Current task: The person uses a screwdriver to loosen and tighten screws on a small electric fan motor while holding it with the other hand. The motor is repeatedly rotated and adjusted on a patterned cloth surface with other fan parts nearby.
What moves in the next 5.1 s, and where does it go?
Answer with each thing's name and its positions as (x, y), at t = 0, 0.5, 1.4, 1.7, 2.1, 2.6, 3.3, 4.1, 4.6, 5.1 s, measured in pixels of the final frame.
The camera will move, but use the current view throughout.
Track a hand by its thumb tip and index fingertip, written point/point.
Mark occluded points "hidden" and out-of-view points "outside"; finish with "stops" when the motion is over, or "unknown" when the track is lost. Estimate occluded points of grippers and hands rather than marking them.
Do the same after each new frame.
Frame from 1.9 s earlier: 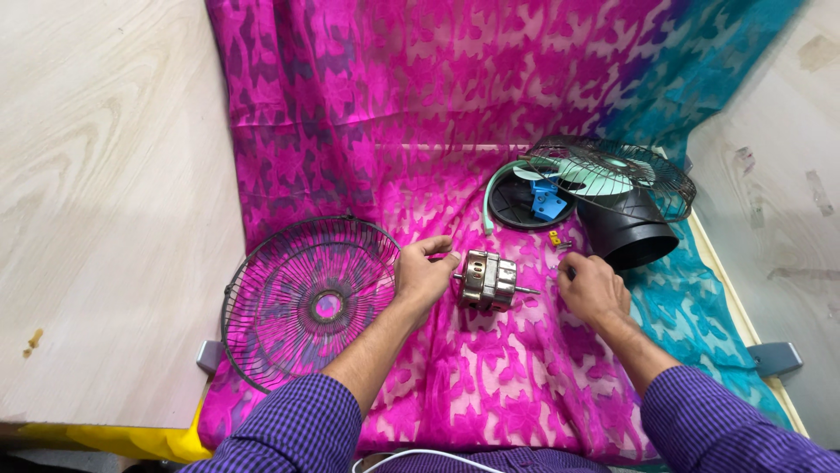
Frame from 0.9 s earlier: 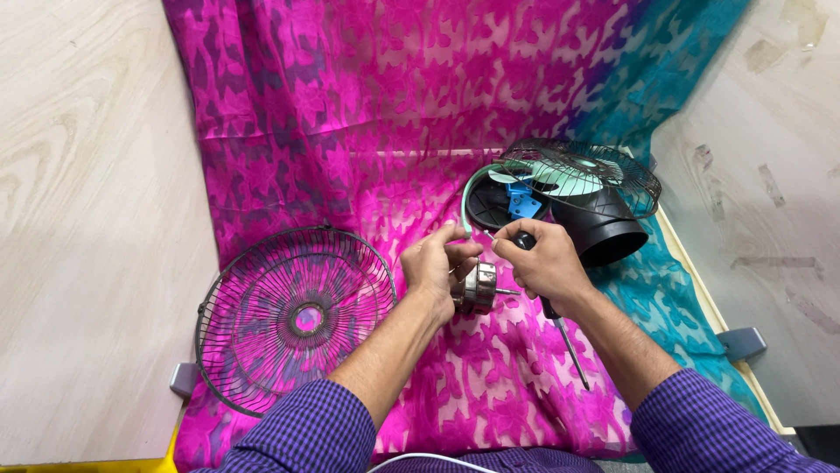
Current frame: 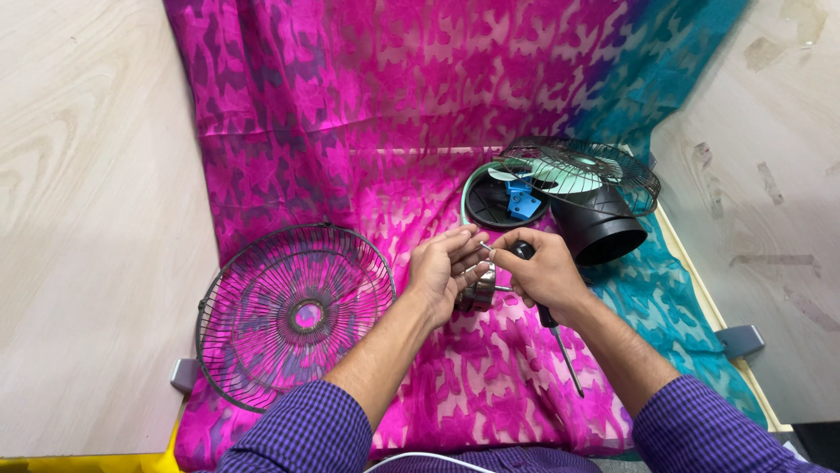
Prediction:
metal fan motor: (478, 288) (478, 288) (478, 288) (469, 282) (471, 277) (472, 291) (471, 279) (464, 278) (464, 273) (464, 271)
black-handled screwdriver: (550, 321) (551, 322) (548, 323) (554, 332) (548, 351) (551, 351) (544, 339) (503, 252) (503, 250) (542, 316)
small metal screw: (484, 246) (485, 249) (480, 256) hidden hidden hidden (495, 263) hidden hidden hidden
left hand: (465, 234)/(473, 226) (480, 239)/(478, 233) (479, 237)/(472, 258) (437, 249)/(446, 264) (450, 261)/(457, 278) (452, 261)/(446, 275) (441, 248)/(439, 260) (445, 253)/(439, 245) stops
right hand: (492, 252)/(494, 255) (491, 254)/(495, 257) (488, 260)/(490, 261) (501, 266)/(503, 264) (501, 287)/(500, 287) (501, 281)/(501, 279) (500, 271)/(498, 267) (489, 268)/(488, 261) stops

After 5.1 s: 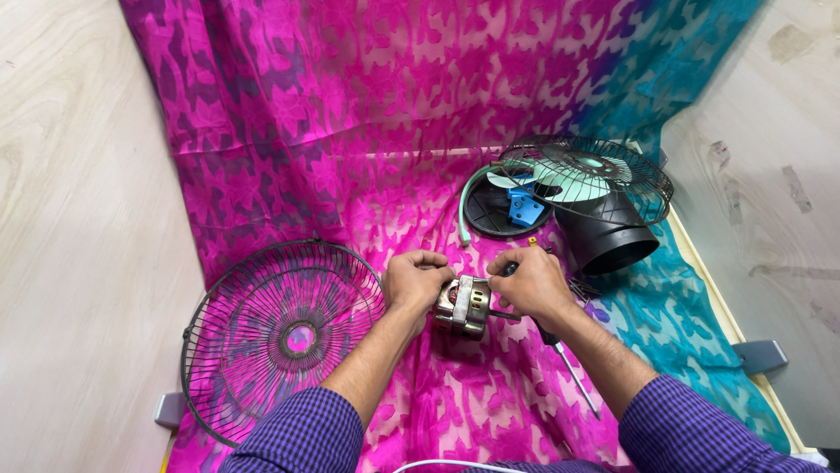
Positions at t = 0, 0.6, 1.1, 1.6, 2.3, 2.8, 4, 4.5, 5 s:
black-handled screwdriver: (553, 340) (547, 346) (541, 345) (540, 350) (527, 351) (531, 352) hidden (535, 304) (558, 324)
left hand: (452, 272)/(446, 263) (456, 271)/(450, 263) (457, 272)/(451, 265) (457, 273)/(452, 264) (469, 285)/(462, 265) (462, 288)/(451, 268) (434, 258)/(432, 249) (480, 232)/(480, 227) (459, 249)/(456, 248)
right hand: (493, 282)/(492, 277) (487, 280)/(488, 284) (480, 277)/(484, 280) (489, 284)/(487, 278) (488, 285)/(486, 276) (485, 285)/(484, 280) (486, 274)/(490, 272) (484, 223)/(483, 230) (485, 259)/(481, 257)

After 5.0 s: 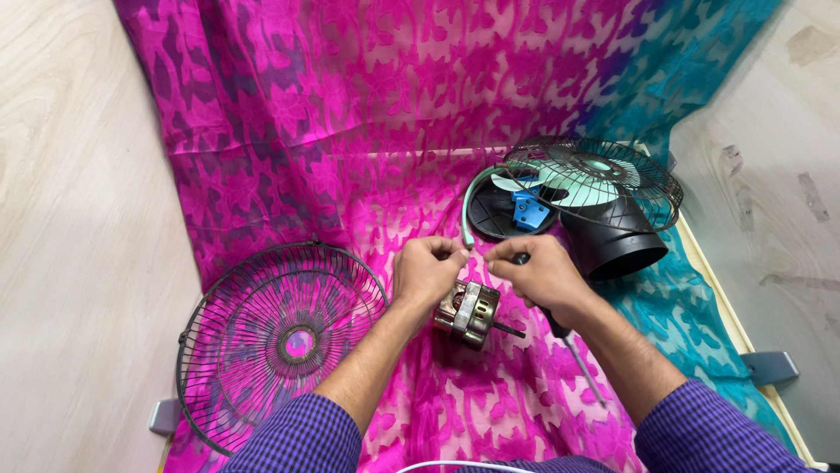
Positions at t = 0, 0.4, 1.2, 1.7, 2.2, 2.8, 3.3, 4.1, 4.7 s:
black-handled screwdriver: (562, 331) (559, 361) (545, 367) (545, 367) (543, 369) (578, 291) (567, 289) stops
small metal screw: (478, 254) (483, 290) (480, 293) (480, 293) (480, 292) hidden hidden hidden hidden
left hand: (461, 255)/(457, 254) (455, 280)/(457, 277) (462, 292)/(463, 289) (474, 307)/(459, 291) (476, 298)/(463, 289) (474, 291)/(458, 281) stops
right hand: (487, 265)/(483, 263) (492, 295)/(491, 296) (488, 295)/(487, 298) (489, 294)/(488, 298) (489, 295)/(487, 297) (629, 242)/(620, 215) (620, 285)/(639, 273) (612, 294)/(631, 284) (610, 293)/(628, 287)

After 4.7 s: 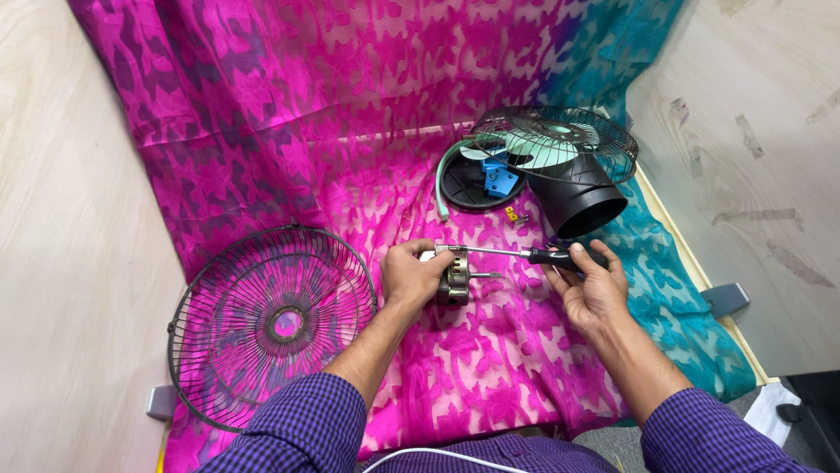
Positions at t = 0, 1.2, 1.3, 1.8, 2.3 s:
black-handled screwdriver: (535, 255) (531, 238) (532, 237) (530, 234) (535, 244)
right hand: (576, 249)/(594, 242) (595, 214)/(594, 215) (600, 219)/(597, 212) (599, 217)/(594, 203) (599, 222)/(594, 218)

